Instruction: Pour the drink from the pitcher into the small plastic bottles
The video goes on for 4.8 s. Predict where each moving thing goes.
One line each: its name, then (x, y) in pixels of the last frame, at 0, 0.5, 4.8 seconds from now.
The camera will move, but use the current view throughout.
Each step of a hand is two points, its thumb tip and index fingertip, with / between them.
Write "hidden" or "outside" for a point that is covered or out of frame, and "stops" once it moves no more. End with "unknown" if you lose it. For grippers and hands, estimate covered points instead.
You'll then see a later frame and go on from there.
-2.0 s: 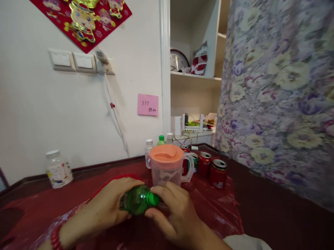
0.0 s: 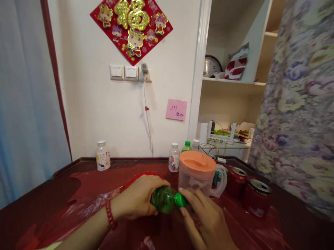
green plastic bottle: (163, 199) (159, 190) (166, 156)
clear bottle with white and yellow label: (103, 156) (103, 156) (118, 128)
white bottle cap: (101, 143) (101, 143) (123, 110)
left hand: (158, 212)/(172, 192) (154, 205)/(168, 183) (123, 138)/(113, 123)

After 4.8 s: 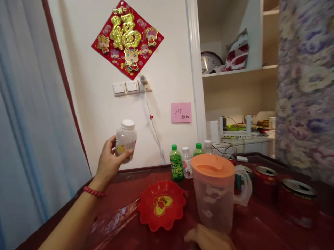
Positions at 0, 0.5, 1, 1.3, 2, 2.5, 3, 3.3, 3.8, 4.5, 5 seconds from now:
clear bottle with white and yellow label: (125, 142) (155, 186) (171, 205) (173, 207) (171, 207) (172, 207) stops
white bottle cap: (128, 124) (176, 191) (195, 218) (196, 219) (195, 219) (196, 221) (196, 223) stops
left hand: (132, 150)/(121, 137) (143, 191)/(158, 171) (153, 204)/(175, 187) (154, 206)/(176, 189) (153, 207)/(176, 190) (153, 206)/(178, 189) (153, 206)/(177, 191) (152, 207)/(177, 192) (157, 205)/(178, 192) stops

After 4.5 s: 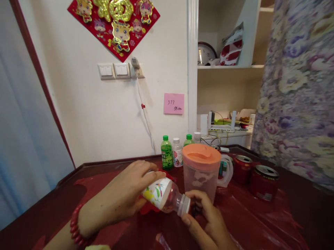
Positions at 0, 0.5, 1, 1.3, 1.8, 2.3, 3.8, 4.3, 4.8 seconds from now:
clear bottle with white and yellow label: (163, 194) (163, 192) (160, 190) (160, 192) (160, 192) (159, 189) (147, 176) stops
white bottle cap: (185, 206) (185, 204) (182, 200) (182, 201) (182, 201) (181, 198) hidden hidden outside
left hand: (147, 190)/(168, 179) (148, 190)/(167, 179) (145, 192)/(165, 177) (147, 191)/(165, 179) (147, 193)/(167, 181) (147, 192)/(165, 180) (151, 185)/(149, 168) (138, 166)/(139, 152) (123, 143)/(125, 149)
right hand: (185, 215)/(184, 199) (185, 214)/(184, 198) (185, 208)/(185, 192) (185, 203)/(183, 197) (183, 203)/(181, 198) (181, 209)/(186, 191) (172, 238)/(173, 232) (165, 244)/(182, 240) (201, 212)/(190, 208)

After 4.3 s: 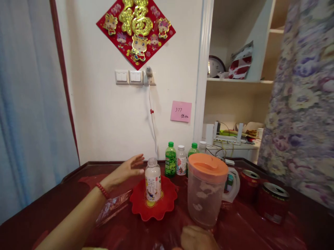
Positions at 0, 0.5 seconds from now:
left hand: (145, 170)/(146, 155) (133, 145)/(133, 151)
right hand: outside (210, 223)/(198, 217)

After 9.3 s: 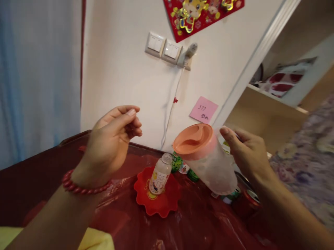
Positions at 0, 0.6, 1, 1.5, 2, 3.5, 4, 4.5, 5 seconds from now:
white bottle cap: hidden outside outside outside (190, 230) (168, 158) (167, 158) (166, 156) (168, 154)
clear pitcher with orange lid: (208, 160) (229, 193) (229, 197) (226, 193) stops
left hand: (136, 114)/(137, 111) (163, 107)/(166, 102) (203, 242)/(203, 226) outside outside/(197, 226) (165, 181)/(164, 161) (163, 179)/(163, 160) (162, 175)/(162, 158) (166, 173)/(164, 156)
right hand: (222, 130)/(235, 148) (268, 190)/(258, 204) (264, 199)/(251, 206) (314, 243)/(304, 237) (200, 248)/(197, 239) (166, 159)/(166, 157) (164, 157)/(167, 157) (163, 156)/(167, 155) (169, 158)/(171, 152)

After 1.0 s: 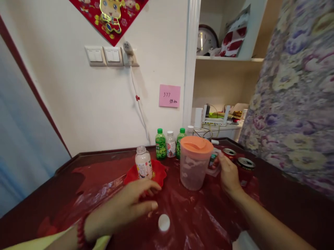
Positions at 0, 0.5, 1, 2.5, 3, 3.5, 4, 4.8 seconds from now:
clear bottle with white and yellow label: (144, 165) (144, 165) (144, 165) (144, 168) (144, 169) (142, 169) (142, 167) (142, 144)
white bottle cap: (164, 222) (165, 222) (159, 198) (140, 152) (140, 152) (140, 151) (138, 149) (139, 131)
left hand: (157, 201)/(161, 191) (165, 239)/(170, 224) (154, 213)/(165, 193) (142, 171)/(140, 156) (141, 170)/(139, 155) (140, 167)/(139, 153) (142, 164)/(140, 151) (146, 141)/(141, 136)
right hand: (219, 154)/(215, 163) (237, 170)/(237, 170) (164, 206)/(159, 201) (136, 153)/(138, 152) (135, 153)/(139, 151) (135, 152)/(139, 150) (137, 152)/(139, 147) unknown

